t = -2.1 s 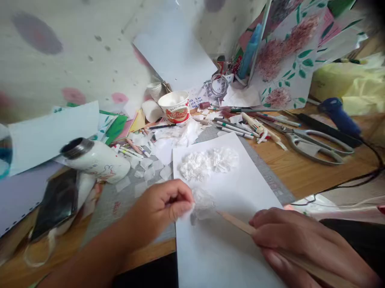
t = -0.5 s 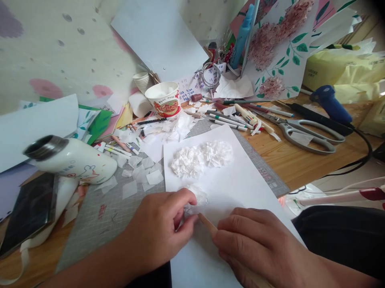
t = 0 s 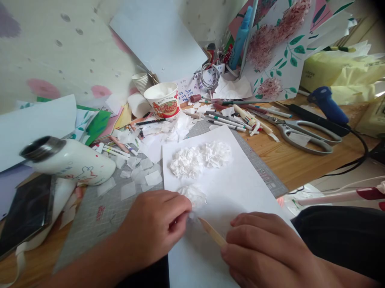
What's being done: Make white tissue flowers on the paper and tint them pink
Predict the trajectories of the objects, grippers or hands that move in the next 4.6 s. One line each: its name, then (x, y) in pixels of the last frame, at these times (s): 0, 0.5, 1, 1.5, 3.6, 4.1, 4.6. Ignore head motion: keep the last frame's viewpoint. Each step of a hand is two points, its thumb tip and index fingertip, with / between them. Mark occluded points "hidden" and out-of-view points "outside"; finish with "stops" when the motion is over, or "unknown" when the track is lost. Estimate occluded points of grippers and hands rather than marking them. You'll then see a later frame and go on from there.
pointed wooden stick: (217, 237) (212, 230) (212, 231) (212, 232) (222, 231) hidden hidden
white tissue square: (153, 178) (153, 178) (148, 180) (147, 185) (146, 178) (141, 179) (140, 183)
left hand: (179, 210)/(183, 219) (152, 176)/(153, 175) (146, 184)/(152, 174) (146, 183)/(147, 190) (143, 174)/(145, 173) (144, 177)/(151, 173) (144, 177)/(141, 180)
right hand: (233, 250)/(223, 257) (227, 248)/(217, 249) unknown

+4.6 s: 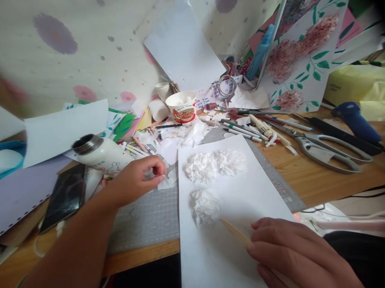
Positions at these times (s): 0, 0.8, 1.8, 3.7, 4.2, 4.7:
pointed wooden stick: hidden hidden (271, 262) hidden (295, 255) (293, 256)
white tissue square: (165, 181) (232, 229) (212, 208) hidden hidden hidden
left hand: (163, 176)/(160, 179) (220, 222)/(231, 228) (206, 208)/(215, 205) (143, 189)/(143, 195) (153, 179)/(151, 179) (154, 191)/(151, 196)

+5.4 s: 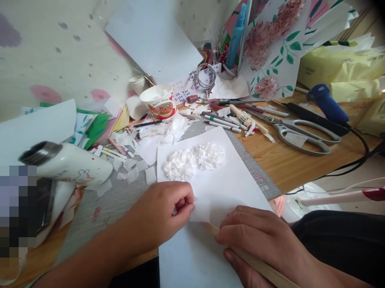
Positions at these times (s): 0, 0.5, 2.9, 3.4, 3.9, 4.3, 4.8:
pointed wooden stick: (250, 259) (245, 241) hidden (258, 223) (261, 225) (271, 225) (264, 215)
white tissue square: hidden hidden hidden (185, 194) (198, 203) (197, 205) (202, 202)
left hand: (187, 206)/(186, 212) (183, 207)/(181, 215) (100, 191)/(106, 195) (181, 188)/(183, 191) (193, 204)/(193, 199) (189, 194)/(197, 204) (198, 194)/(201, 204)
right hand: (232, 245)/(216, 245) (231, 234)/(216, 233) unknown

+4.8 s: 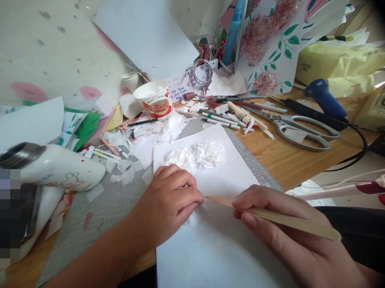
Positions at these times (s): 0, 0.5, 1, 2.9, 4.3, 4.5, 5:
pointed wooden stick: (271, 216) (249, 208) (247, 214) hidden (258, 203) (254, 202) (262, 205)
white tissue square: (203, 203) (197, 207) (193, 205) hidden hidden hidden hidden
white tissue square: hidden hidden hidden hidden (108, 214) (104, 215) (198, 204)
left hand: (198, 195)/(201, 205) (193, 198)/(196, 208) (190, 201)/(198, 199) (154, 134)/(156, 132) (102, 211)/(107, 213) (103, 210)/(100, 217) (191, 206)/(199, 196)
right hand: (243, 209)/(235, 215) (228, 207)/(224, 219) (228, 214)/(223, 221) unknown

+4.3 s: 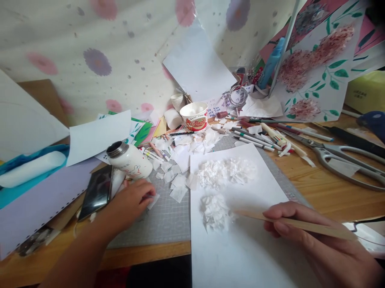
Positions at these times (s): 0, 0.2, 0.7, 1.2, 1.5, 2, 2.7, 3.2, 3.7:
pointed wooden stick: (294, 223) (290, 221) (298, 223) (331, 226) (301, 224) (283, 217) (269, 208) (277, 212) (276, 212)
white tissue square: (153, 201) (153, 200) (236, 208) (239, 208) (232, 210) (229, 208) (224, 209) (218, 210) (218, 210)
left hand: (151, 197)/(152, 200) (153, 196)/(150, 201) (230, 208)/(237, 201) (238, 209)/(235, 199) (231, 211)/(227, 201) (231, 210)/(225, 200) (221, 204)/(222, 208) (218, 212)/(223, 215) (214, 208)/(219, 214)
right hand: (272, 219)/(266, 221) (275, 222)/(267, 223) (272, 217)/(266, 223) (302, 217)/(290, 215) (277, 212)/(270, 222) (266, 210)/(259, 221) (249, 203)/(254, 227) (258, 206)/(258, 225) (260, 206)/(258, 223)

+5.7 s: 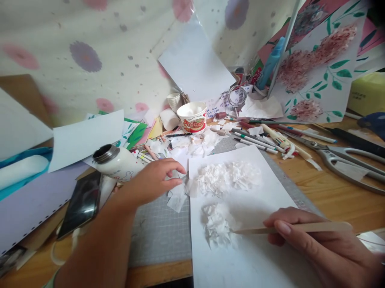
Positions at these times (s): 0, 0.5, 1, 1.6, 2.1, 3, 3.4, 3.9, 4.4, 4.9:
pointed wooden stick: hidden hidden (294, 228) (296, 229) (317, 257) (299, 224) (285, 227) (292, 230) (290, 230) (288, 233)
white tissue square: (179, 182) (185, 186) (178, 183) (228, 230) (234, 223) (228, 225) (222, 223) (223, 231) (219, 227) (219, 226)
left hand: (181, 182)/(185, 177) (187, 186)/(185, 184) (177, 179)/(172, 184) (219, 230)/(218, 216) (222, 223)/(225, 215) (218, 225)/(225, 232) (222, 226)/(220, 227) (218, 228)/(225, 238) (216, 226)/(225, 231) (219, 231)/(226, 231)

